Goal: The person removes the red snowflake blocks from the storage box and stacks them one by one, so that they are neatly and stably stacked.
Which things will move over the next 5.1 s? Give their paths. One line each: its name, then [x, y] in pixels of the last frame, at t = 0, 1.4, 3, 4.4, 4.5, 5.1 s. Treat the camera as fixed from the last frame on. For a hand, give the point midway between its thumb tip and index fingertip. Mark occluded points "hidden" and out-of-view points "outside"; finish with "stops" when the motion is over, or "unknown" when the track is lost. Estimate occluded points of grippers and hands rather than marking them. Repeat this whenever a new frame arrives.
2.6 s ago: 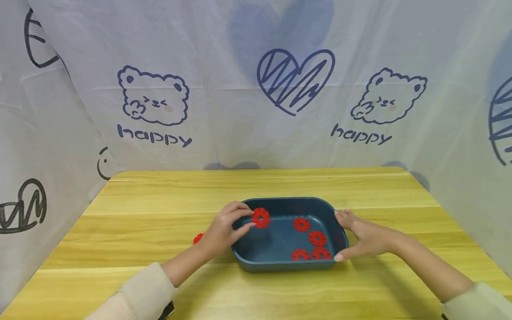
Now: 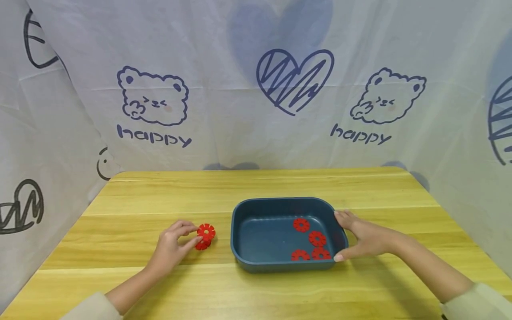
left hand: [202, 231] [196, 237] [198, 238] [208, 210] [211, 210] [228, 208]

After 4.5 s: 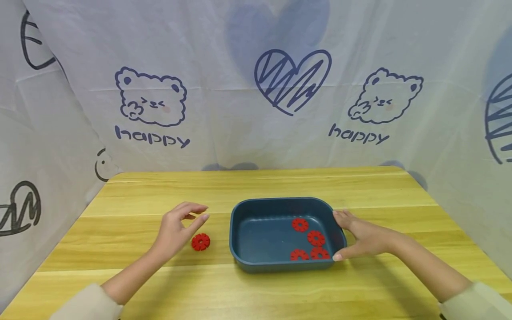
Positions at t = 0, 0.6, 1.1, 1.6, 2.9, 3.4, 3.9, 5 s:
left hand: [209, 210] [227, 208] [245, 211] [262, 215] [295, 230] [295, 243] [292, 248] [292, 249]

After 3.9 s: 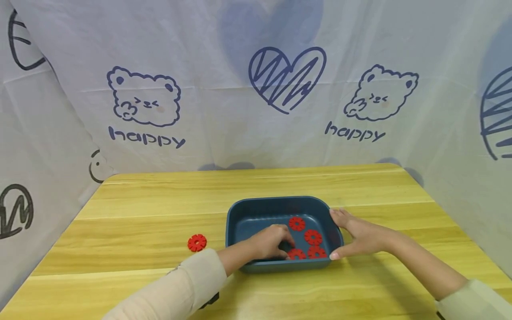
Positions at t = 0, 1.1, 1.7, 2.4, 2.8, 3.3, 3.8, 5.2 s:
red snowflake block: [297, 255] [298, 255] [290, 250] [280, 236] [272, 232] [258, 225] [240, 221] [200, 232]
left hand: [289, 248] [289, 248] [284, 241] [273, 232] [264, 228] [251, 223] [233, 221] [196, 231]

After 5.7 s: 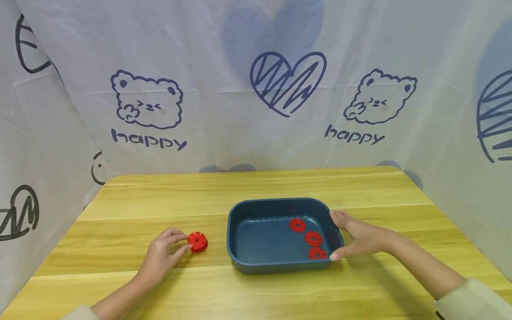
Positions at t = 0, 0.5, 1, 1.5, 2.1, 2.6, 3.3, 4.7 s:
left hand: [192, 239] [193, 240] [193, 240] [193, 240] [194, 234] [211, 221] [260, 213] [308, 221]

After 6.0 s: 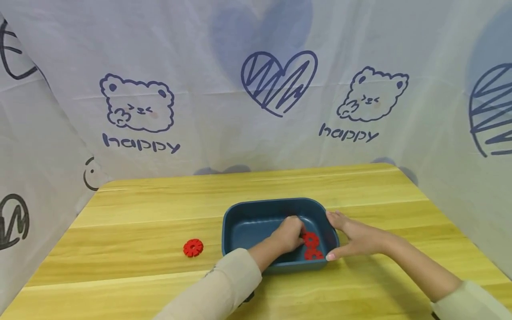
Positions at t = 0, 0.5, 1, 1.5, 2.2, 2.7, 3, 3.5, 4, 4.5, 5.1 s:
red snowflake block: [311, 240] [304, 240] [298, 242] [294, 237] [273, 232] [255, 233] [244, 233] [226, 232] [206, 234] [192, 240] [191, 245]
left hand: [300, 234] [293, 237] [291, 235] [285, 231] [265, 229] [248, 231] [238, 231] [220, 232] [201, 234] [188, 238] [188, 244]

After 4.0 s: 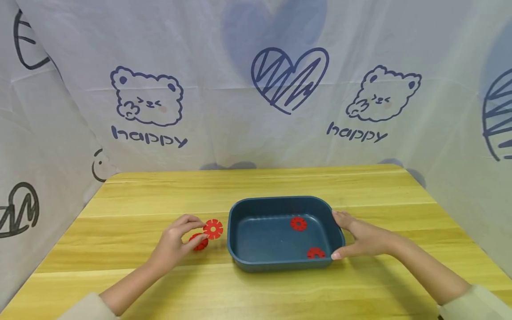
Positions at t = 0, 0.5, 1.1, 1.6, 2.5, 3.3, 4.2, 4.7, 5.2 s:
red snowflake block: [213, 229] [199, 235] [198, 240] stops
left hand: [207, 229] [194, 232] [194, 238] [194, 238] [195, 225] [221, 215] [259, 218] [276, 220] [292, 223]

